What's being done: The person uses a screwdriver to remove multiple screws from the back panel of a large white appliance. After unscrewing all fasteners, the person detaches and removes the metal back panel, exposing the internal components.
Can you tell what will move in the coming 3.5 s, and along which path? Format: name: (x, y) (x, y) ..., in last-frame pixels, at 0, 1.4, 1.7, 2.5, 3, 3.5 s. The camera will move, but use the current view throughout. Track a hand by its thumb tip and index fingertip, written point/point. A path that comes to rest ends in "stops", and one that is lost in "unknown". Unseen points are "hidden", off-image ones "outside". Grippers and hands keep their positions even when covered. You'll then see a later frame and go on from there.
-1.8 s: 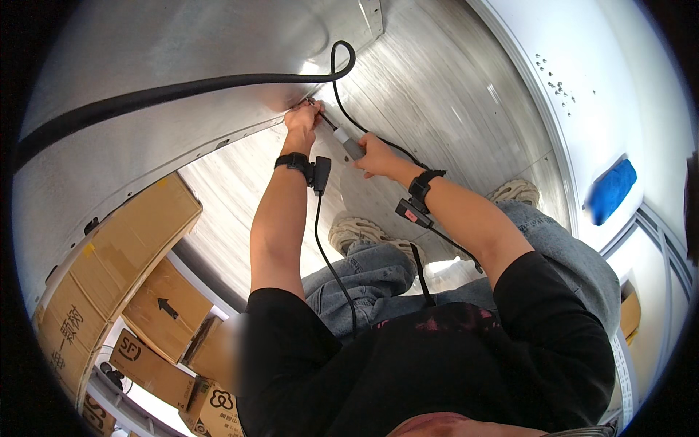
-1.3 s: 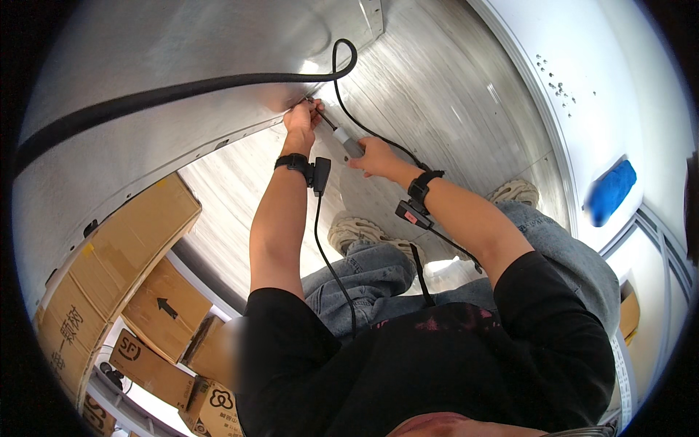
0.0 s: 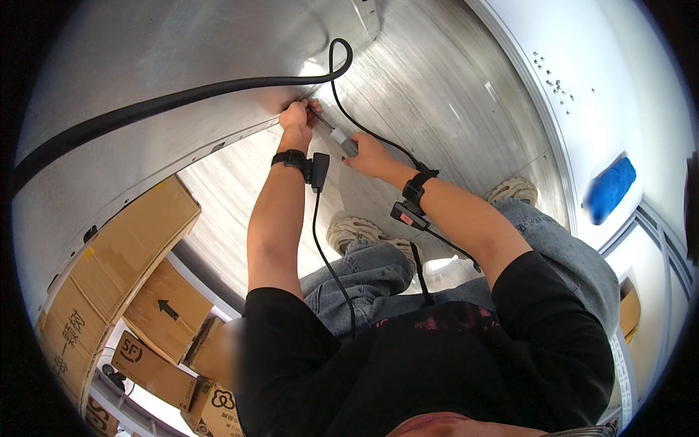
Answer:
gray electric screwdriver: (342, 140) (375, 137) (384, 135) (412, 120) (436, 121) (482, 108)
vented metal back panel: (183, 81) (185, 92) (195, 91) (217, 80) (239, 72) (274, 66)
black power cord: (325, 79) (325, 79) (325, 79) (362, 117) (379, 109) (387, 92)
left hand: (305, 101)/(308, 99) (324, 130)/(329, 131) (343, 132)/(348, 133) (397, 127)/(394, 121) (418, 126)/(413, 116) (447, 126)/(436, 108)
right hand: (344, 162)/(353, 141) (378, 151)/(375, 140) (390, 148)/(382, 137) (402, 125)/(409, 125) (428, 123)/(433, 125) (475, 106)/(476, 111)

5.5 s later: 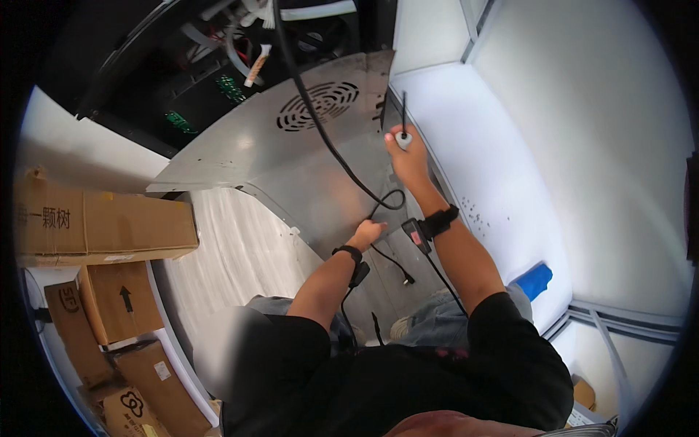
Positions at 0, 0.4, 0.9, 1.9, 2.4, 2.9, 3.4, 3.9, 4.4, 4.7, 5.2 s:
gray electric screwdriver: (403, 138) (389, 103) (389, 95) (572, 117) (616, 139) (640, 171) (650, 188) (656, 206) (632, 205) (644, 207) (635, 206)
vented metal back panel: (306, 164) (297, 162) (296, 162) (420, 123) (466, 129) (519, 135) (538, 132) (546, 138) (561, 148) (576, 150) (576, 151)
black power cord: (384, 204) (384, 207) (377, 218) (358, 216) (370, 195) stops
left hand: (388, 225)/(379, 227) (381, 228)/(371, 232) (406, 228)/(404, 212) (396, 210)/(390, 208) (404, 228)/(397, 231) (426, 221)/(419, 217) (444, 216)/(445, 222) (449, 211)/(448, 222) (447, 166)/(446, 174) (461, 155)/(462, 156) (457, 154)/(460, 152)
right hand: (388, 135)/(396, 128) (351, 97)/(357, 86) (355, 80)/(366, 88) (567, 86)/(562, 78) (627, 113)/(623, 104) (650, 154)/(648, 147) (660, 177)/(658, 167) (666, 197)/(666, 184) (646, 201)/(645, 189) (657, 201)/(655, 188) (641, 190)/(639, 187)

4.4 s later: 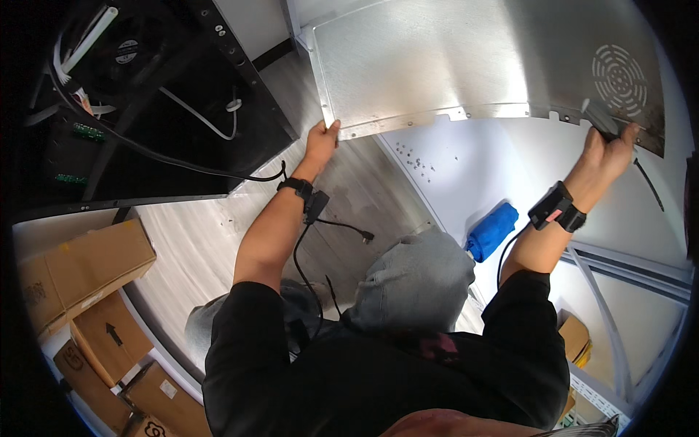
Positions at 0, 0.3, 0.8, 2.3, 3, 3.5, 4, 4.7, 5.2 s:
gray electric screwdriver: (614, 131) (635, 135) (625, 131) (636, 125) (646, 122) (646, 118) (640, 134) stops
vented metal back panel: (481, 60) (503, 57) (507, 61) (515, 52) (517, 55) (513, 44) (512, 41) (508, 35) (501, 30)
left hand: (338, 120)/(340, 130) (347, 103)/(352, 104) (341, 103)/(347, 100) (338, 76)/(347, 79) (385, 58)/(382, 61) (399, 52)/(399, 54) (416, 51)/(387, 46) (413, 60)/(392, 44) (424, 71)/(417, 58)
right hand: (635, 127)/(630, 109) (653, 128)/(647, 109) (624, 109)/(621, 105) (613, 115)/(617, 119) (600, 117)/(610, 120) (594, 109)/(603, 110) (590, 130)/(592, 130) (583, 140)/(587, 132) (586, 147)/(587, 144)

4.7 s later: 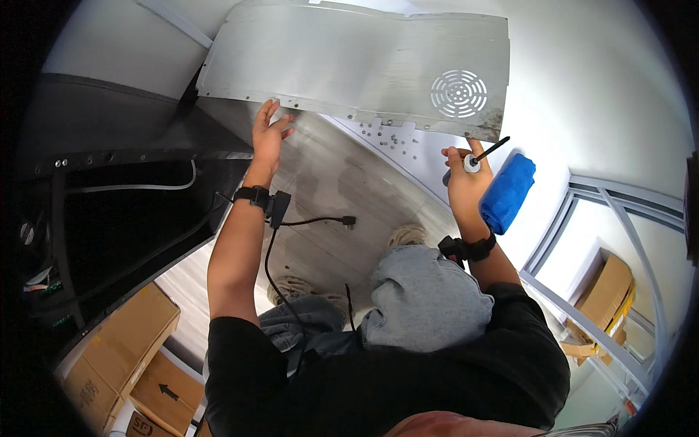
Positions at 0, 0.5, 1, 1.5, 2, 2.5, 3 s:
gray electric screwdriver: (470, 164) (480, 158) (487, 163) (477, 159) (479, 156) (494, 185) (494, 185)
folded blue cloth: (508, 192) (508, 192) (508, 192) (508, 192) (495, 187) (558, 173) (377, 139)
left hand: (285, 116)/(271, 101) (293, 125)/(288, 113) (412, 182)/(419, 169) (460, 200)/(461, 165) (457, 202)/(455, 165) (458, 198)/(459, 177) (412, 179)/(413, 164)
right hand: (453, 149)/(465, 134) (463, 151)/(467, 145) (473, 167)/(481, 161) (462, 163)/(475, 162) (494, 171)/(525, 167) (557, 162)/(589, 149) (416, 142)/(373, 63)

